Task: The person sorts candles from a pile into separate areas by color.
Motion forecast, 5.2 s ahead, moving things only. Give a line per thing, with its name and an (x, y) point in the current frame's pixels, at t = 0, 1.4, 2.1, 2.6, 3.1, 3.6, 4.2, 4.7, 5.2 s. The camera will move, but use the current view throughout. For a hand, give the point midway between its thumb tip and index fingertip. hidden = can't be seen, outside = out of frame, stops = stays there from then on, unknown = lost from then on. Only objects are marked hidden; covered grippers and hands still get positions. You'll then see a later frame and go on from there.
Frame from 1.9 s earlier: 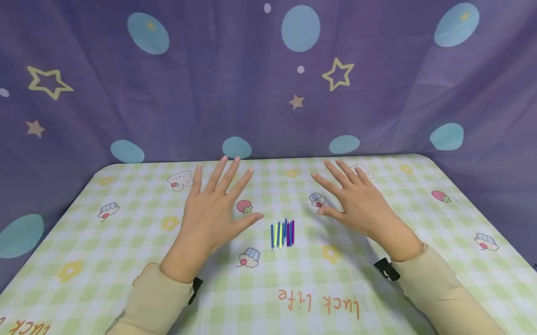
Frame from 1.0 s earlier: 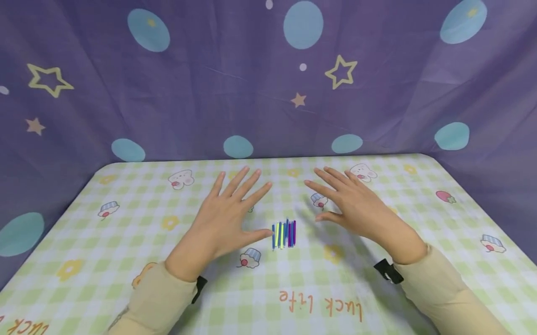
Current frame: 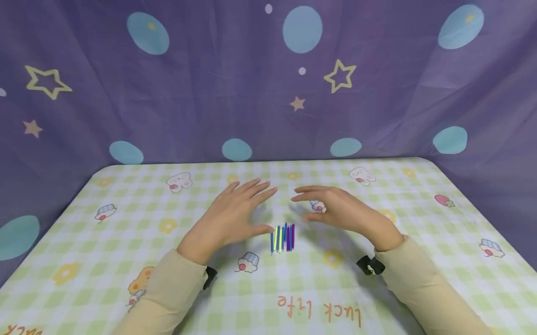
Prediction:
purple candle: (294, 236) (293, 239) (297, 239) (300, 238) (308, 225) (304, 218) (313, 205) (316, 202) hidden
left hand: (270, 209) (267, 233) (268, 233) (265, 231) stops
right hand: (292, 212) (287, 233) (291, 234) (293, 235) (306, 223) (307, 217) (315, 208) (319, 203) (302, 205)

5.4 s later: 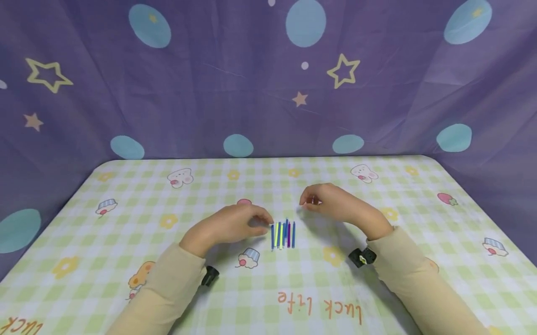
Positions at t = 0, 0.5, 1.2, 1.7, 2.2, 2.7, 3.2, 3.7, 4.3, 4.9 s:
purple candle: (289, 234) (289, 234) (289, 237) (291, 236) (296, 230) (303, 222) (311, 212) (317, 205) stops
blue candle: (294, 234) (294, 234) (294, 234) (298, 241) (304, 242) (314, 242) stops
right hand: (298, 207) (283, 232) (284, 235) (285, 235) (293, 231) (303, 222) (311, 212) (316, 208) (310, 210) (306, 224)

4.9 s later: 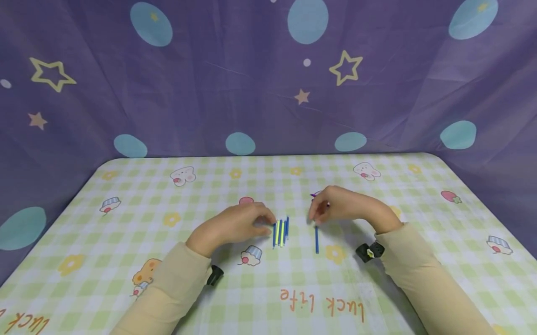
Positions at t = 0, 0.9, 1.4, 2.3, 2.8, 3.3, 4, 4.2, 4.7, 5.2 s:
blue candle: (274, 234) (264, 236) (258, 228) (232, 208) stops
blue candle: (317, 240) (316, 241) (310, 239) (310, 239) (309, 238) (302, 231) (264, 211) (251, 209) (234, 209) (233, 209)
left hand: (266, 229) (257, 234) (246, 227) (221, 208) (218, 208) stops
right hand: (309, 222) (311, 234) (311, 234) (312, 232) (312, 232) (305, 225) (268, 205) (255, 202) (239, 204) (237, 206)

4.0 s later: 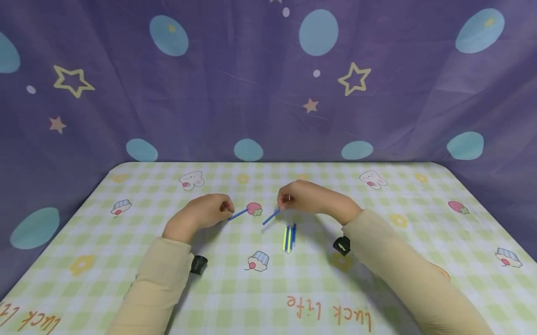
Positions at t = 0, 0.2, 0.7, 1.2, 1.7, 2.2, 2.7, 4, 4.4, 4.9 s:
blue candle: (272, 216) (259, 213) (242, 214) stops
blue candle: (294, 234) (294, 234) (294, 234) (294, 234) (294, 234) (294, 234) (294, 234) (298, 234) (298, 232) (288, 224)
right hand: (276, 210) (263, 207) (247, 208) (245, 210) (254, 208) (276, 215) (288, 224) (296, 230) (297, 228) (287, 221)

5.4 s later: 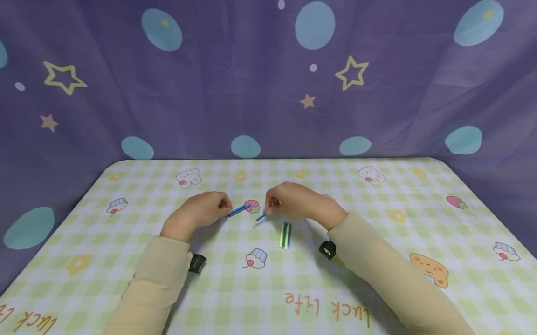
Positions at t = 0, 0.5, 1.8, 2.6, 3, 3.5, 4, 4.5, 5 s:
blue candle: (263, 217) (246, 213) (247, 210) (247, 210) (247, 210) (247, 210) (247, 210) (247, 210) hidden
left hand: (225, 210) (224, 211) (240, 208) (277, 229) (279, 237) (276, 238) (269, 241) (265, 239) (259, 235)
right hand: (262, 213) (244, 209) (270, 213) (296, 211) stops

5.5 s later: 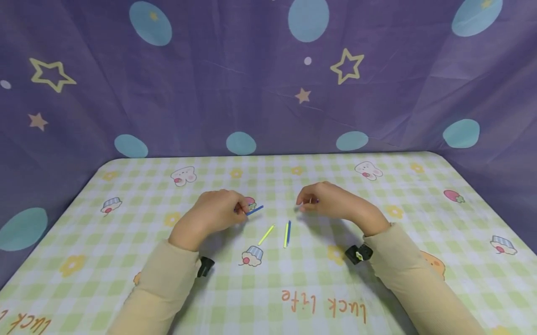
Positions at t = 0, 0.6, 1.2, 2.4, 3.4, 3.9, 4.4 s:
blue candle: (254, 210) (243, 211) (239, 213) stops
blue candle: (289, 232) (289, 232) (289, 232) (290, 234) (285, 231) (260, 220) (245, 216)
left hand: (237, 217) (227, 214) (226, 214) (228, 208) (226, 204) (225, 201) (225, 200)
right hand: (294, 208) (293, 209) (291, 213) (285, 232) (283, 228) (260, 219) (245, 211)

